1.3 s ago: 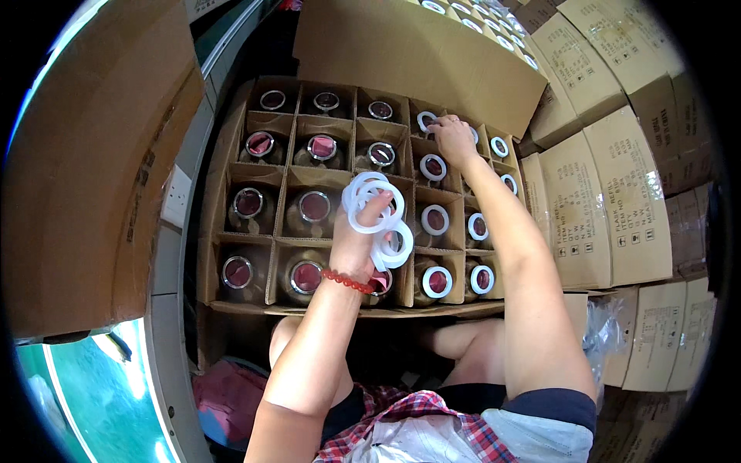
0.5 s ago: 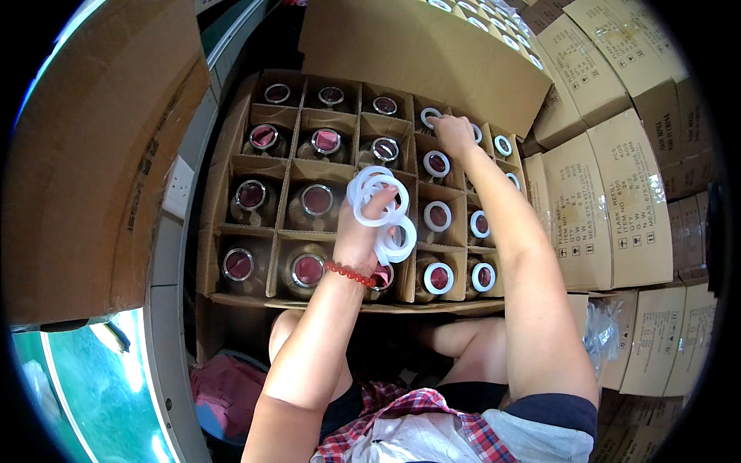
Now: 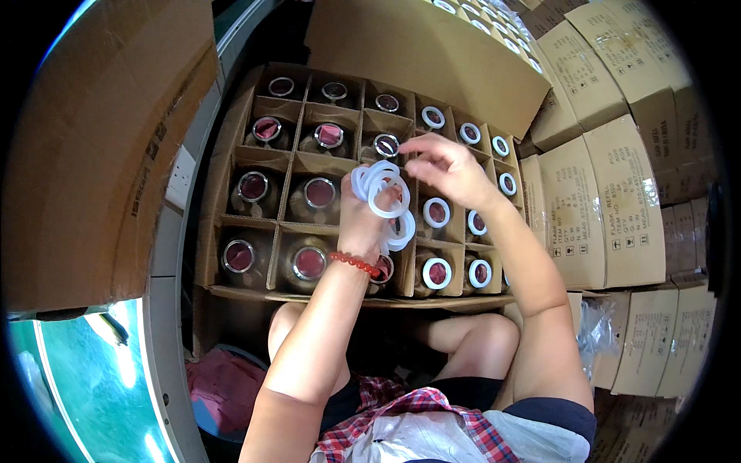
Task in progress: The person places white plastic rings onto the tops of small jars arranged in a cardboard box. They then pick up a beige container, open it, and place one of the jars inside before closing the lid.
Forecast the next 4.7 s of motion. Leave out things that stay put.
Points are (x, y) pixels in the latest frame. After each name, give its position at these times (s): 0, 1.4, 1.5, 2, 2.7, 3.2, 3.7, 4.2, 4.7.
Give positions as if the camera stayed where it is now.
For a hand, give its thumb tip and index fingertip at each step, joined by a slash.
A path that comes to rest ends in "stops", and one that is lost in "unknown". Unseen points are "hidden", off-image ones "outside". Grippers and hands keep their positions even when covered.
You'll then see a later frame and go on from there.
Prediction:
bunch of white plastic rings: (386, 204) (394, 210) (392, 210) (394, 211) (393, 210) (393, 208) (368, 199) (370, 205) (415, 227)
white plastic ring: (388, 194) (392, 103) (389, 102) (393, 103) (389, 103) stops
white plastic ring: hidden hidden hidden hidden hidden hidden (362, 170) (386, 135) (388, 144)
left hand: (397, 187)/(381, 169) (392, 192)/(396, 182) (393, 192)/(399, 181) (390, 198)/(393, 179) (389, 198)/(397, 178) (386, 192)/(384, 175) (361, 173)/(359, 165) (352, 167)/(358, 157) (427, 197)/(424, 200)
right hand: (415, 168)/(408, 150) (403, 106)/(402, 102) (403, 110)/(401, 105) (410, 117)/(398, 109) (406, 115)/(397, 109) (407, 119)/(399, 114) (355, 136)/(345, 128) (396, 129)/(395, 124) (398, 152)/(403, 148)

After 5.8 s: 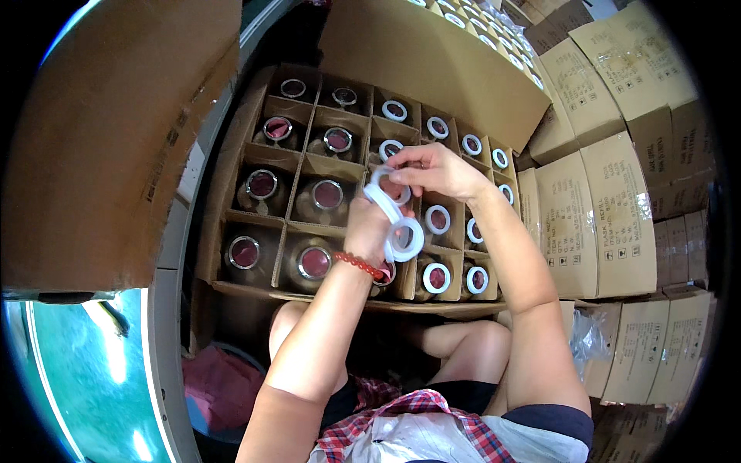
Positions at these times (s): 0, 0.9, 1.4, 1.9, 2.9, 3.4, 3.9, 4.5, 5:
bunch of white plastic rings: (395, 223) (391, 202) (382, 195) (355, 182) (349, 181) (363, 184) (355, 193) (357, 196) (363, 195)
white plastic ring: (390, 185) (349, 97) (346, 96) stops
white plastic ring: hidden hidden hidden hidden (322, 141) (337, 146) (317, 151) (278, 129) (278, 130)
left hand: (399, 177)/(403, 185) (367, 170)/(377, 170) (349, 165)/(367, 166) (321, 150)/(337, 153) (318, 154)/(331, 150) (330, 156)/(344, 150) (307, 149)/(324, 152) (308, 148)/(322, 153) (318, 149)/(329, 152)
right hand: (399, 169)/(389, 163) (362, 115)/(350, 103) (354, 104)/(343, 93) (354, 137)/(341, 120) (309, 96)/(301, 93) (316, 105)/(296, 92) (352, 150)/(338, 140) (302, 142)/(290, 129) (308, 146)/(286, 131)

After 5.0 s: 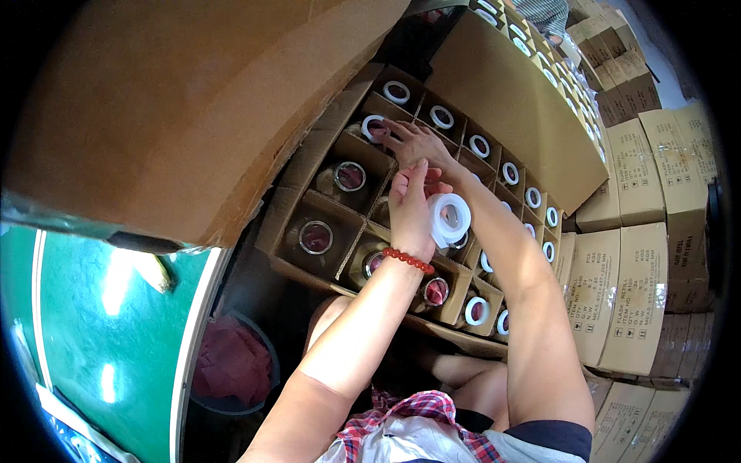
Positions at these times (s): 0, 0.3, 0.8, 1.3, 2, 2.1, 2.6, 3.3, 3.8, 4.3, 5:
bunch of white plastic rings: (448, 219) (450, 219) (433, 201) (439, 211) (471, 241) (465, 237) (468, 238) (470, 236) (435, 217) (412, 234) (376, 252)
white plastic ring: hidden hidden hidden (468, 152) (429, 157) stops
left hand: (420, 163)/(427, 169) (422, 165)/(429, 169) (402, 170)/(410, 161) (428, 190)/(423, 167) (462, 216)/(462, 194) (459, 213)/(458, 191) (461, 213)/(460, 191) (462, 211)/(463, 190) (429, 192)/(430, 174) (406, 210)/(403, 184) (362, 229)/(357, 210)
right hand: (395, 152)/(378, 131) (397, 149)/(379, 133) (452, 152)/(444, 140) (470, 174)/(469, 164) (433, 180)/(424, 162) (434, 180)/(424, 163) (435, 171)/(427, 153) (436, 176)/(426, 157) (463, 216)/(458, 201) (442, 263)/(446, 244) (462, 240)/(461, 232)

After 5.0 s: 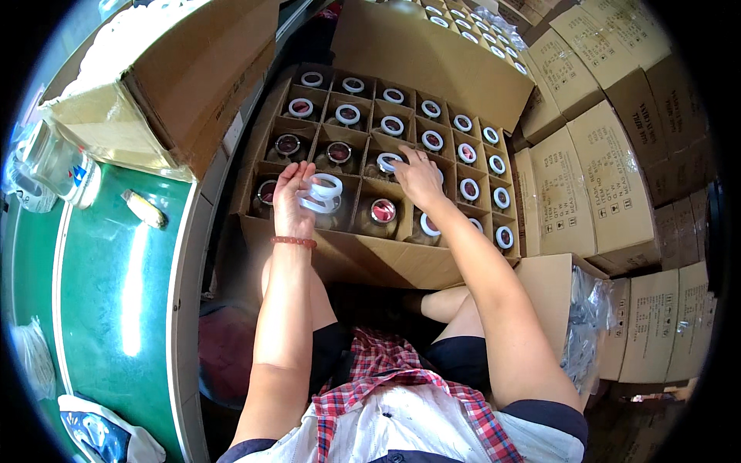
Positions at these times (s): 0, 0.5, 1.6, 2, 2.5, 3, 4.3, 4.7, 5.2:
bunch of white plastic rings: (321, 192) (321, 192) (322, 194) (332, 195) (341, 223) (343, 226) (296, 224) (296, 222) (296, 218)
white plastic ring: hidden hidden hidden hidden (377, 178) (381, 182) (383, 213) stops
white plastic ring: hidden hidden hidden hidden hidden (359, 190) (326, 200) stops
left hand: (303, 176)/(296, 165) (302, 170)/(297, 162) (309, 170)/(302, 163) (319, 174)/(312, 163) (345, 183)/(349, 180) (346, 184)/(351, 186) (296, 180)/(297, 180) (314, 197)/(309, 190) (288, 175)/(293, 172)
right hand: (399, 170)/(397, 164) (408, 175)/(402, 165) (399, 167)/(389, 160) (368, 186)/(365, 167) (376, 194)/(374, 189) (388, 190)/(382, 187) (336, 217)/(333, 206) (348, 217)/(342, 203) (336, 223)/(331, 198)

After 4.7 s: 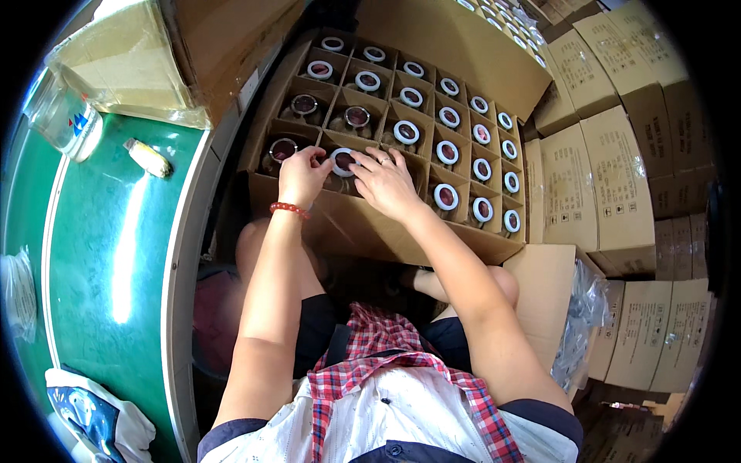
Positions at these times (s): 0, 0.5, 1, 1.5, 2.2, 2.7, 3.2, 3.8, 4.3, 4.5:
bunch of white plastic rings: (307, 183) (307, 180) (309, 163) (306, 165) (307, 161) (297, 155) hidden hidden hidden hidden
white plastic ring: hidden hidden (316, 151) (355, 115) stops
white plastic ring: hidden hidden hidden hidden hidden (301, 150) (304, 94) (307, 109) (302, 104) (302, 104)
white plastic ring: hidden hidden hidden hidden hidden (286, 156) (284, 146) (327, 163) (306, 144) (287, 136)
left hand: (326, 160)/(321, 152) (302, 135)/(307, 132) (270, 130)/(301, 135) (278, 127)/(294, 131) (274, 126)/(293, 130) (254, 136)/(280, 134) (281, 127)/(296, 132) (345, 133)/(345, 153) (300, 117)/(316, 137) (271, 123)/(303, 132)
right hand: (360, 183)/(354, 169) (350, 187)/(347, 160) (330, 158)/(331, 147) (363, 109)/(362, 105) (366, 129)/(359, 121) (321, 157)/(309, 137) (318, 102)/(316, 94) (325, 122)/(316, 114) (322, 105)/(315, 94) (318, 135)/(313, 124)

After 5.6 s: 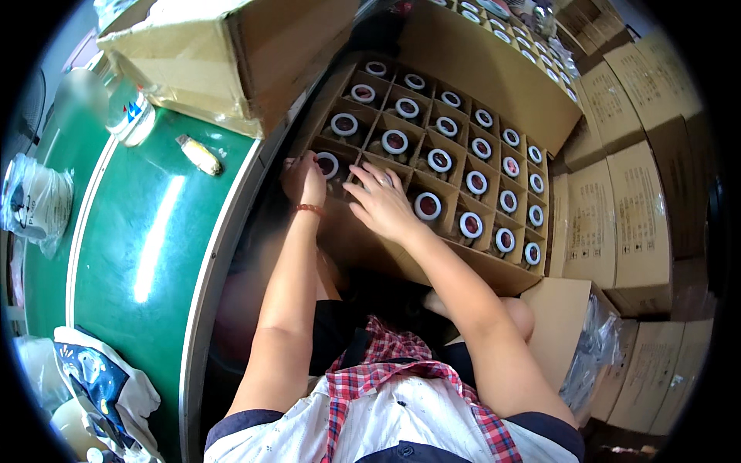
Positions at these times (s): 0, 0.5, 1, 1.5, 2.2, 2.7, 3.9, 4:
white plastic ring: (325, 164) (348, 177) stops
bunch of beige containers in clear plastic bags: (578, 315) (578, 315) (578, 315) (578, 315) (581, 398) (565, 376) (585, 378) (582, 378)
left hand: (315, 166)/(313, 159) (327, 153)/(325, 143) (473, 225)/(495, 196) (539, 368)/(543, 370) (551, 387)/(558, 389) (579, 302)/(586, 292) (628, 329)/(628, 333) (625, 324)/(621, 326)
right hand: (358, 206)/(353, 190) (488, 343)/(492, 333) (515, 457)/(528, 453) (540, 449)/(541, 449) (564, 412)/(569, 408) (580, 381)/(586, 375) (614, 345)/(630, 338) (613, 334)/(627, 327)

